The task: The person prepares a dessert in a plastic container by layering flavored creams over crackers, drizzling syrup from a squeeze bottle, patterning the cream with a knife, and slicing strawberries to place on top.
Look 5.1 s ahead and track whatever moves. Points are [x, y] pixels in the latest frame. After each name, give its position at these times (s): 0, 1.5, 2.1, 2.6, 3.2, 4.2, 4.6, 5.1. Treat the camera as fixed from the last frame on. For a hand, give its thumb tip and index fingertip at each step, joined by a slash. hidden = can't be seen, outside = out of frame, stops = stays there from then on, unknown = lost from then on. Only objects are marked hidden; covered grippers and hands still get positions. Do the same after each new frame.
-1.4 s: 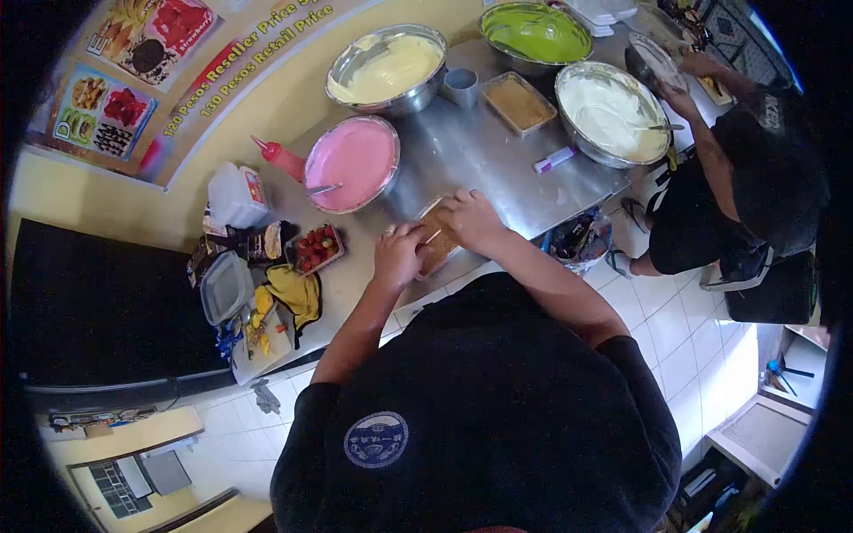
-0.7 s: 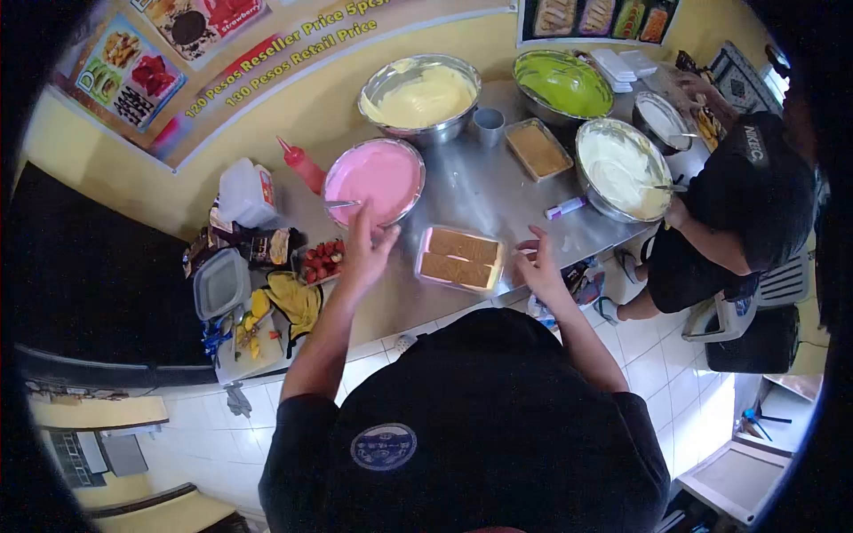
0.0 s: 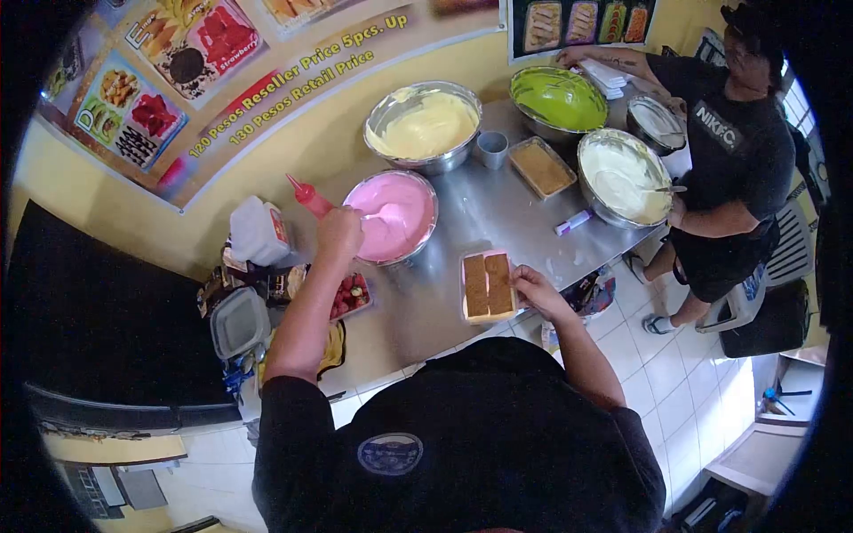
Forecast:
clear plastic dessert container: [488, 285] [444, 265] [454, 266] [456, 274] [443, 275] [453, 282] [461, 282] [461, 277]
metal spoon coated in pink cream: [375, 215] [440, 269] [440, 246] [379, 236] [427, 252] [436, 262] [450, 274] [447, 266]
left hand: [359, 229]/[362, 225] [402, 279]/[411, 266] [402, 254]/[412, 246] [360, 253]/[365, 240] [389, 272]/[394, 258] [403, 269]/[412, 263] [415, 285]/[423, 275] [420, 276]/[429, 267]
right hand: [510, 286]/[507, 276] [455, 286]/[485, 254] [461, 290]/[494, 257] [472, 293]/[495, 269] [460, 298]/[481, 265] [468, 303]/[493, 269] [474, 304]/[499, 269] [478, 299]/[501, 266]

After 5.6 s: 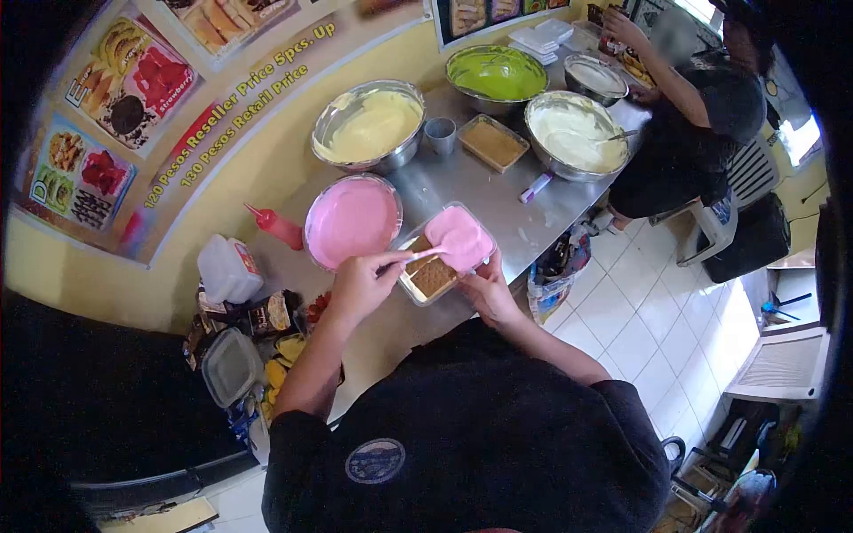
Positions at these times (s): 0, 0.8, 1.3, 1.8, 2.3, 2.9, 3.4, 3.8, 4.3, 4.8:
clear plastic dessert container: [444, 253] [456, 215] [442, 233] [449, 226] [452, 224] [440, 196] [453, 189] [455, 188] [451, 203] [456, 201]
metal spoon coated in pink cream: [425, 253] [337, 249] stops
metal spoon coated in yellow cream: hidden hidden hidden [344, 151] [377, 137] [383, 132] [444, 184] [447, 186] [376, 144] [389, 138]
left hand: [402, 266]/[406, 257] [384, 242]/[376, 214] [404, 161]/[410, 146] [334, 147]/[336, 146] [370, 141]/[371, 140] [362, 153]/[363, 148] [408, 193]/[413, 182] [409, 190]/[414, 181] [366, 148]/[370, 144] [366, 160]/[369, 153]
right hand: [461, 274]/[479, 236] [476, 239]/[493, 210] [470, 199]/[440, 210] [476, 199]/[449, 207] [479, 203]/[455, 212] [465, 208]/[474, 179] [472, 206]/[485, 178] [473, 206]/[486, 178] [470, 224]/[482, 193] [476, 223]/[488, 192]

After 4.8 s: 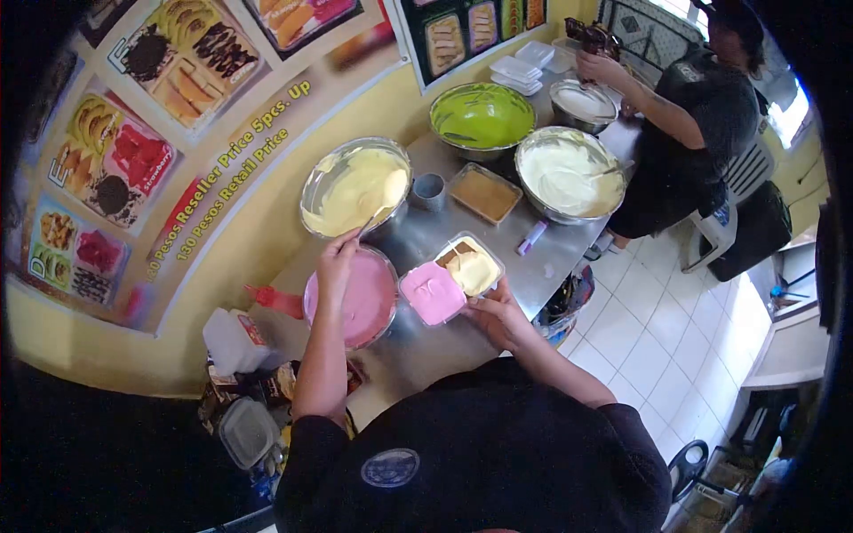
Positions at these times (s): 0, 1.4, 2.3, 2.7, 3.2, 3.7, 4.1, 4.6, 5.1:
clear plastic dessert container: [450, 278] [466, 284] [461, 281] [457, 283] [463, 283] [464, 287] [462, 286] [460, 284] [475, 302]
metal spoon coated in yellow cream: [376, 213] [448, 280] [385, 210] [362, 219] [444, 275] [443, 283] [446, 283] [399, 222] hidden
left hand: [356, 240]/[358, 231] [413, 288]/[416, 278] [358, 238]/[362, 231] [343, 236]/[344, 228] [404, 280]/[404, 268] [411, 295]/[412, 283] [405, 288]/[409, 279] [368, 249]/[368, 242] [355, 237]/[357, 222]
right hand: [473, 302]/[483, 263] [483, 312]/[499, 269] [482, 306]/[496, 268] [477, 306]/[492, 272] [483, 308]/[498, 267] [481, 312]/[498, 268] [479, 313]/[495, 267] [481, 308]/[495, 268] [506, 316]/[505, 279]

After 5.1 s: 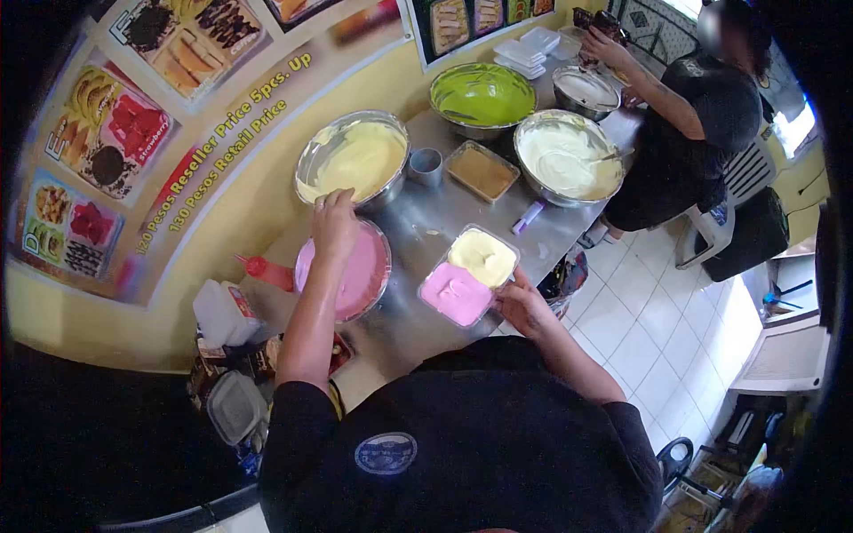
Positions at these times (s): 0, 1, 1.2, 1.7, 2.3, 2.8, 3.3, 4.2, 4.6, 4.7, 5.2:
clear plastic dessert container: [468, 276] [485, 293] [485, 297] [476, 304] [476, 304] [474, 307] [452, 321] [401, 354] stops
small kitchen knife: hidden hidden hidden hidden hidden hidden hidden [278, 432] [377, 381] [392, 369] [400, 362]
left hand: [348, 206]/[351, 192] [440, 287]/[439, 282] [435, 294]/[443, 294] [435, 293]/[433, 291] [460, 315]/[457, 313] [472, 339]/[467, 337] [333, 398]/[326, 397] [280, 450]/[273, 445] [378, 405]/[368, 390] [394, 397]/[388, 381] [400, 383]/[395, 370]
right hand: [498, 292]/[499, 255] [531, 294]/[525, 285] [530, 290]/[519, 276] [515, 297]/[507, 287] [512, 295]/[502, 283] [511, 295]/[500, 284] [492, 314]/[482, 300] [466, 296]/[462, 279] [469, 302]/[464, 286] stops

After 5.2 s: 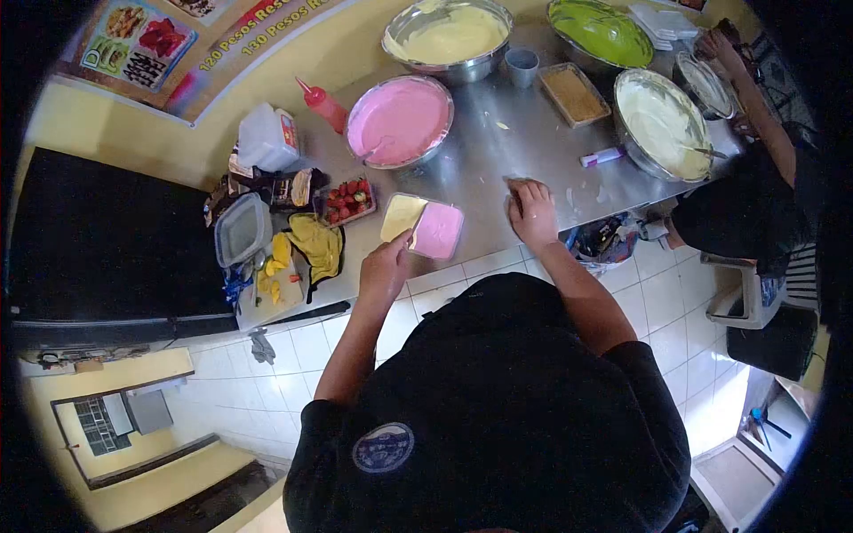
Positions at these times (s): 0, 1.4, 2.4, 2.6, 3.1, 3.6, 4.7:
small kitchen knife: [416, 225] [393, 209] [344, 249] [307, 285] [319, 280] [303, 250] [301, 252]
left hand: [407, 246]/[408, 233] [380, 238]/[373, 229] [333, 279]/[324, 265] [312, 311]/[304, 298] [308, 308]/[310, 302] [311, 278]/[304, 264] [315, 278]/[311, 269]
right hand: [516, 202]/[515, 183] [461, 237]/[466, 222] [490, 222]/[492, 213] [488, 216]/[490, 202] [477, 221]/[481, 201] [476, 245]/[491, 224] [436, 183]/[440, 154]

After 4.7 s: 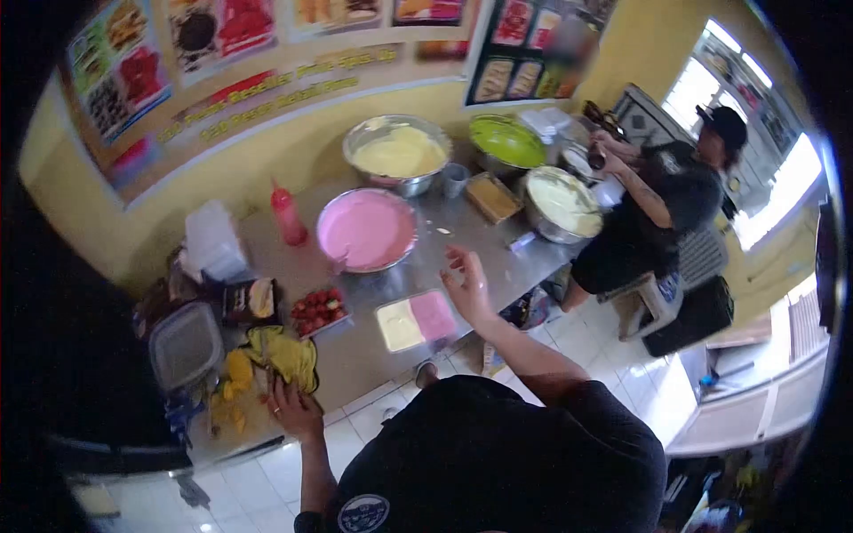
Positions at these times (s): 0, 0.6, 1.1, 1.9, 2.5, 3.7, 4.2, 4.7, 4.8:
red syrup squeeze bottle: [287, 215] [283, 217] [306, 282] [328, 301] [370, 287] [400, 283] [393, 293] [390, 301] [380, 293]
left hand: [300, 392]/[293, 382] [297, 392]/[290, 381] [327, 381]/[301, 358] [332, 301]/[340, 283] [388, 282]/[380, 273] [423, 284]/[407, 273] [417, 291]/[399, 278] [413, 297]/[395, 284] [407, 293]/[388, 282]
right hand: [441, 273]/[448, 248] [267, 221]/[273, 194] [325, 299]/[319, 251] [537, 373]/[538, 362] [539, 349]/[545, 351] [532, 372]/[537, 367] [528, 369]/[532, 364] stops

